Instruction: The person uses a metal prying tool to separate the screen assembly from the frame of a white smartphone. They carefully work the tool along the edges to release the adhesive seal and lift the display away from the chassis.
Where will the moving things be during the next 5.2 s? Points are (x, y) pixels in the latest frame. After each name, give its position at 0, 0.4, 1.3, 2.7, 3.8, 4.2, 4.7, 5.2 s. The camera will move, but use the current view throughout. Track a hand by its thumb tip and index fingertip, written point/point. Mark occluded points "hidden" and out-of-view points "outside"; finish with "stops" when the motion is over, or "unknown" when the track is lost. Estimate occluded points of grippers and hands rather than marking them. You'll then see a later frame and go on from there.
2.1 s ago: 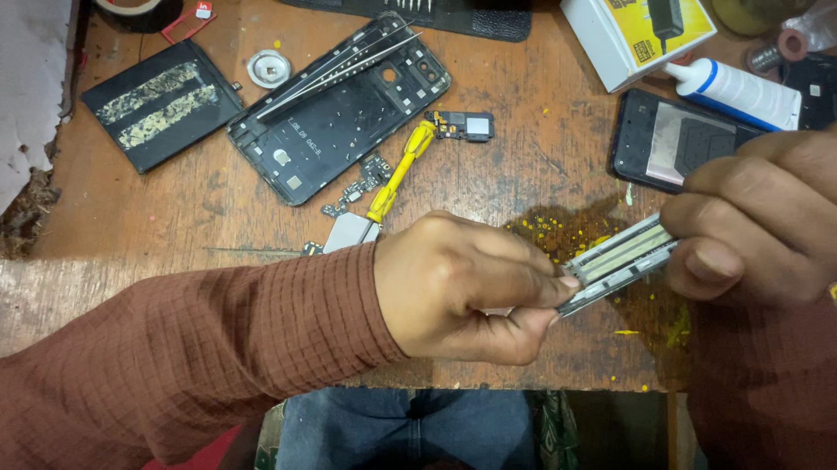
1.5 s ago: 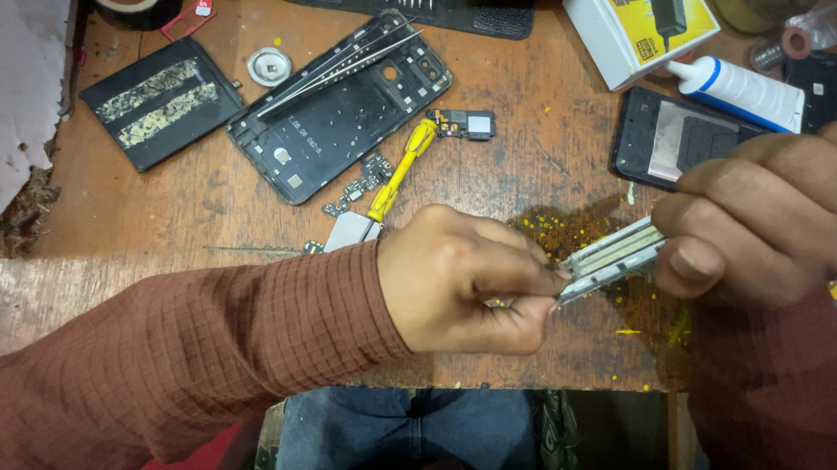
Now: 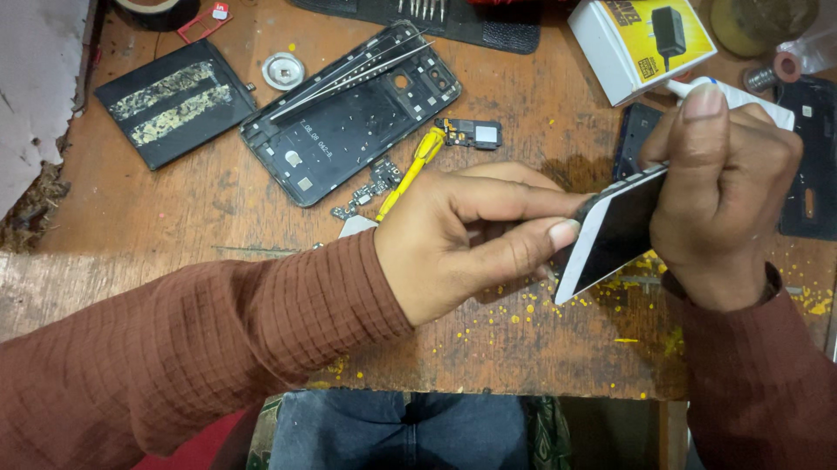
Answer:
white smartphone: (620, 227) (617, 227) (618, 222) (608, 236) (616, 219) (617, 215) (622, 207) (597, 182)
small thin metal prying tool: (583, 209) (577, 202) (563, 223) hidden (560, 217) (557, 215) (561, 205) (543, 187)
left hand: (556, 241)/(592, 211) (550, 234)/(583, 206) (550, 259)/(586, 180) (541, 226)/(585, 180) (545, 266)/(581, 161) (539, 253)/(554, 218) (541, 237)/(554, 212) (530, 213)/(534, 183)
right hand: (707, 93)/(654, 178) (702, 87)/(654, 172) (674, 88)/(641, 166) (656, 99)/(622, 184) (670, 84)/(634, 161) (675, 81)/(637, 159) (677, 83)/(634, 139) (545, 272)/(576, 100)

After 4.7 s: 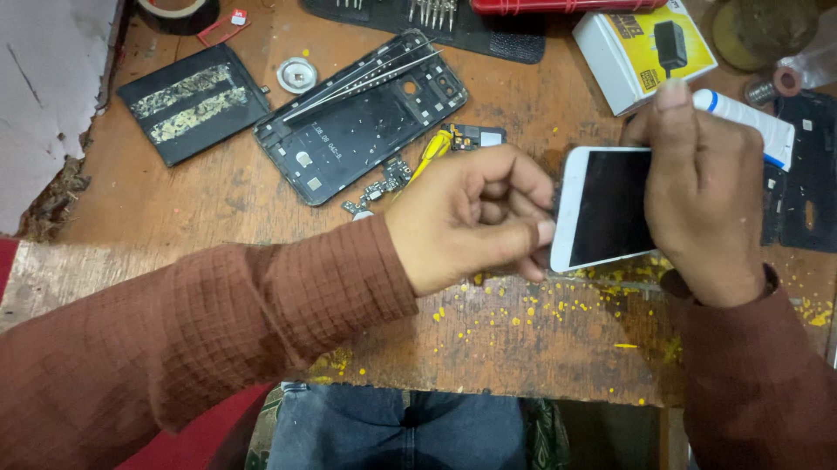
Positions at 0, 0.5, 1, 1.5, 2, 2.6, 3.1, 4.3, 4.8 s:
white smartphone: (615, 206) (591, 181) (582, 181) (582, 181) (592, 175) (586, 186) (586, 181) (584, 187) (581, 189)
small thin metal prying tool: (556, 202) (539, 184) hidden hidden hidden hidden hidden hidden hidden
left hand: (537, 233)/(549, 209) (526, 209)/(531, 181) (523, 211)/(520, 178) (524, 209)/(518, 180) (533, 200)/(528, 180) (525, 184)/(529, 188) (537, 192)/(540, 188) (527, 221)/(526, 193) (522, 219)/(523, 193)
right hand: (665, 87)/(626, 142) (540, 268)/(571, 102) (547, 271)/(557, 112) (546, 277)/(554, 119) (553, 262)/(560, 106) (560, 271)/(559, 118) (564, 274)/(556, 112) (561, 282)/(550, 115) (550, 281)/(554, 119)

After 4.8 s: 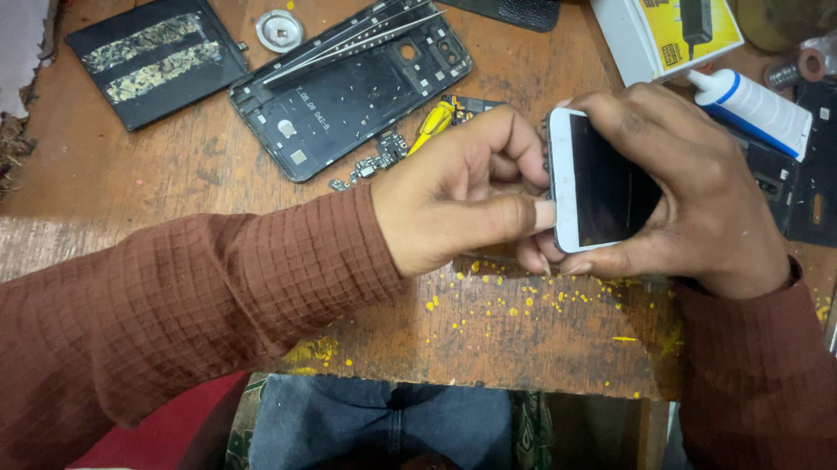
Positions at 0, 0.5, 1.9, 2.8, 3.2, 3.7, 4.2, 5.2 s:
white smartphone: (602, 180) (601, 173) (596, 177) (604, 165) (607, 147) (610, 141) (606, 141) (604, 137)
left hand: (539, 210)/(539, 182) (539, 207)/(538, 172) (541, 210)/(538, 178) (547, 193)/(549, 172) (551, 208)/(551, 171) (541, 206)/(553, 207) (551, 201)/(548, 206) (538, 172)/(537, 183)
right hand: (561, 277)/(577, 102) (563, 267)/(578, 102) (557, 269)/(564, 103) (577, 261)/(584, 87) (572, 248)/(585, 76) (567, 241)/(591, 64) (560, 233)/(595, 60) (533, 207)/(603, 67)

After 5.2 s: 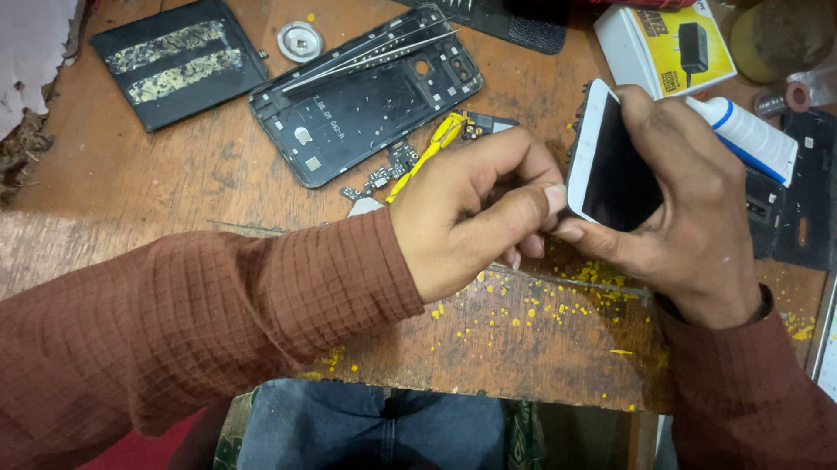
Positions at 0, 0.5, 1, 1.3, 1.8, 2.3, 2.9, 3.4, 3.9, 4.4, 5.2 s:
white smartphone: (615, 163) (618, 169) (630, 180) (629, 181) (640, 182) (645, 177) (641, 183) (634, 191) (630, 192) (627, 184) (613, 198)
left hand: (553, 195)/(550, 206) (549, 221)/(553, 221) (566, 238)/(565, 241) (557, 239)/(560, 241) (571, 238)/(582, 241) (572, 233)/(582, 243) (567, 230)/(576, 245) (562, 243)/(569, 247) (559, 242)/(564, 246) (550, 229)/(554, 236) (552, 222)/(543, 240)
right hand: (543, 228)/(615, 96) (551, 244)/(623, 97) (560, 257)/(639, 84) (556, 245)/(644, 91) (560, 243)/(653, 86) (573, 256)/(659, 83) (567, 259)/(650, 91) (559, 256)/(648, 98) (551, 264)/(643, 104) (553, 246)/(644, 100) (538, 254)/(623, 112)

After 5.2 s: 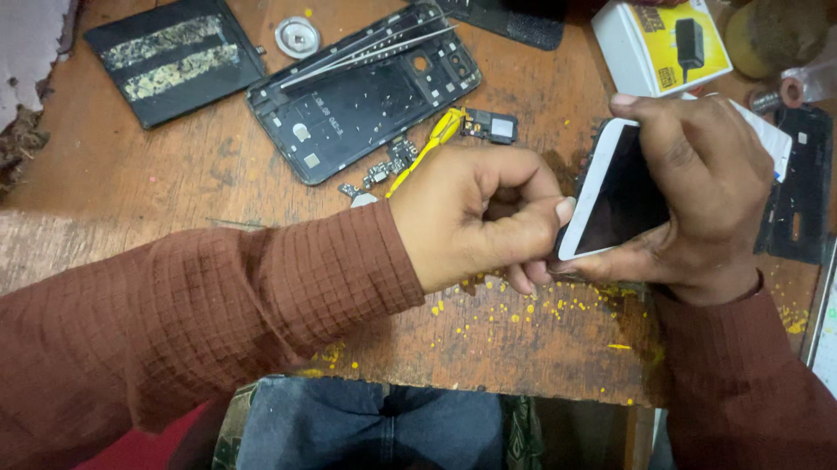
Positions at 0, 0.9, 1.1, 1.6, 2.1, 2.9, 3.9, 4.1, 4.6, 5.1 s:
white smartphone: (615, 193) (623, 171) (617, 167) (623, 166) (632, 148) (620, 152) (625, 168) (620, 168) (625, 161) (619, 151)
left hand: (555, 217)/(545, 235) (550, 220)/(557, 209) (544, 210)/(547, 204) (552, 210)/(561, 191) (556, 224)/(572, 183) (573, 217)/(584, 216) (565, 209)/(565, 212) (566, 205)/(565, 211) (563, 200)/(564, 206) (563, 175)/(567, 171)
right hand: (539, 250)/(625, 106) (543, 242)/(641, 89) (538, 235)/(634, 87) (544, 234)/(642, 81) (562, 217)/(669, 86) (586, 251)/(611, 79) (557, 248)/(639, 86) (553, 245)/(633, 88) (557, 236)/(640, 86) (546, 202)/(636, 86)

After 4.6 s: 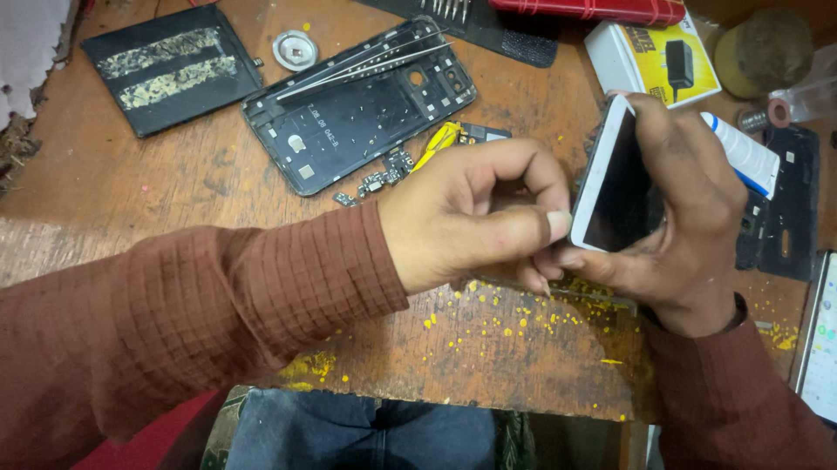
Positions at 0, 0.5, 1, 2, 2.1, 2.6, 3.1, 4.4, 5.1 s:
white smartphone: (615, 180) (609, 170) (574, 213) (566, 235) stops
small thin metal prying tool: hidden hidden hidden (529, 147) (530, 148) (533, 156) (531, 159) (541, 178) (539, 184)
left hand: (552, 218)/(555, 224) (553, 194)/(557, 189) (527, 150)/(532, 140) (519, 149)/(523, 157) (519, 151)/(523, 159) (523, 165)/(526, 166) (519, 166)/(523, 173) (530, 184)/(541, 174) (530, 189)/(531, 182)
right hand: (548, 252)/(630, 107) (537, 218)/(626, 106) (582, 199)/(580, 132) (582, 161)/(549, 155) (581, 160)/(548, 160) (587, 156)/(554, 159) (584, 157)/(548, 165) (591, 153)/(552, 169) (588, 158)/(558, 168)

